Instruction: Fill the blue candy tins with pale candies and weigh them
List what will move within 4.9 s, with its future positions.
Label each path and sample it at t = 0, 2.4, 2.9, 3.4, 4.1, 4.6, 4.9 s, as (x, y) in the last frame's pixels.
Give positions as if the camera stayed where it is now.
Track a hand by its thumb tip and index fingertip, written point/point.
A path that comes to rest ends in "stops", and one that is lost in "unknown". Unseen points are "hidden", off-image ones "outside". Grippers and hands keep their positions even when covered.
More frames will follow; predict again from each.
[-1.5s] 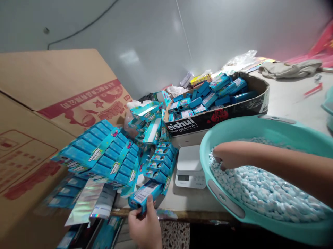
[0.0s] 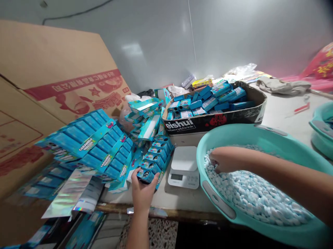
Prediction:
handful of blue round caps: hidden hidden (211, 171) (211, 179) (215, 171) stops
left hand: (157, 174)/(141, 168) (152, 153)/(154, 149) (203, 178)/(209, 168) (197, 180)/(211, 169) (166, 141)/(162, 140) (166, 141)/(163, 137) (207, 156)/(207, 145)

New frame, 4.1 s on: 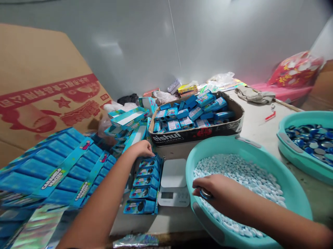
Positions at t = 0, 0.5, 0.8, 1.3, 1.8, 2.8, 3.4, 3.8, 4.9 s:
handful of blue round caps: (205, 193) (205, 198) (205, 195) (204, 191) (202, 191) (206, 196) (207, 194) (210, 192) (209, 187)
left hand: (154, 157)/(150, 156) (154, 157)/(151, 153) (196, 183)/(197, 169) (164, 174)/(169, 171) (152, 163)/(149, 161) (203, 203)/(209, 198) (191, 199)/(191, 198) (152, 172)/(153, 172) (203, 202)/(206, 192)

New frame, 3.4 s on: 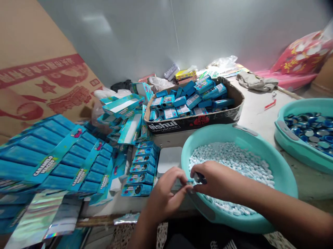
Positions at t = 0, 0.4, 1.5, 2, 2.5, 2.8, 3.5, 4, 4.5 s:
handful of blue round caps: (200, 178) (202, 177) (202, 173) (205, 182) (206, 177) (207, 178) (207, 173) (216, 162) (217, 167)
blue round cap: hidden hidden hidden hidden hidden hidden (202, 183) (142, 184) (139, 188)
left hand: (184, 184)/(184, 183) (147, 159)/(148, 159) (196, 186)/(199, 177) (158, 175)/(163, 169) (145, 168)/(137, 161) (145, 169)/(137, 162) (194, 185)/(197, 180) (148, 181)/(144, 182) (158, 182)/(147, 184)
right hand: (194, 188)/(194, 182) (193, 184)/(193, 180) (192, 187)/(196, 186) (190, 201)/(187, 185) (189, 197)/(187, 185) (189, 195)/(189, 184) (193, 151)/(201, 162) (202, 143)/(211, 155) (202, 148)/(210, 158)

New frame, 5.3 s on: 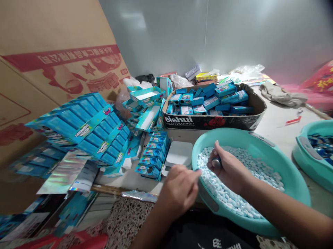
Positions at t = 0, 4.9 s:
left hand: (190, 181)/(198, 173) (195, 113)/(189, 110)
right hand: (215, 141)/(215, 154) (220, 165)/(213, 155)

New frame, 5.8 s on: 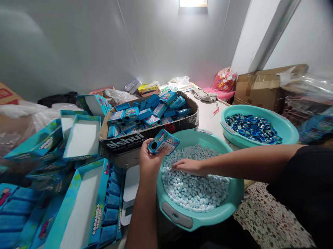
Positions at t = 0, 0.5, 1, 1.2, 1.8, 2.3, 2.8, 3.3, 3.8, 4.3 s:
blue candy tin: (163, 144) (164, 143) (166, 144) (168, 146) (151, 153) (185, 169) (185, 163) (181, 165) (178, 161) (179, 163)
handful of pale candies: hidden (179, 168) (178, 160) (181, 157) (181, 143) (190, 128) (188, 137) (183, 144) (177, 143) (178, 145)
left hand: (169, 147)/(154, 140) (170, 148)/(157, 141) (170, 151)/(153, 145) (170, 149)/(155, 143) (133, 147)/(145, 142) (193, 170)/(187, 159) (191, 168)/(184, 158) (189, 169)/(187, 152) (184, 166)/(181, 149) (185, 165)/(180, 148)
right hand: (171, 167)/(172, 173) (172, 160)/(170, 175) (173, 149)/(165, 151) (174, 145)/(167, 148) (181, 134)/(177, 137) (190, 119)/(185, 119) (188, 126)/(184, 127) (182, 132)/(178, 135) (174, 134)/(174, 136) (174, 134)/(175, 140)

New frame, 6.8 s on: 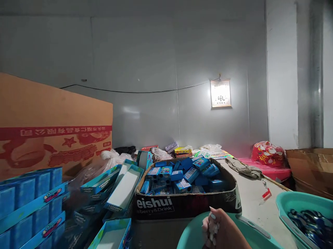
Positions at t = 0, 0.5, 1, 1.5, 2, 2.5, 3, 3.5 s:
blue candy tin: hidden hidden hidden outside (205, 248) outside (206, 248) (204, 247)
right hand: (205, 206)/(207, 227) (208, 208)/(210, 228) (211, 211)/(209, 232) (212, 208)/(202, 213) (211, 230)/(211, 238) (213, 235)/(213, 238) (210, 238)/(207, 241) (200, 238)/(201, 234)

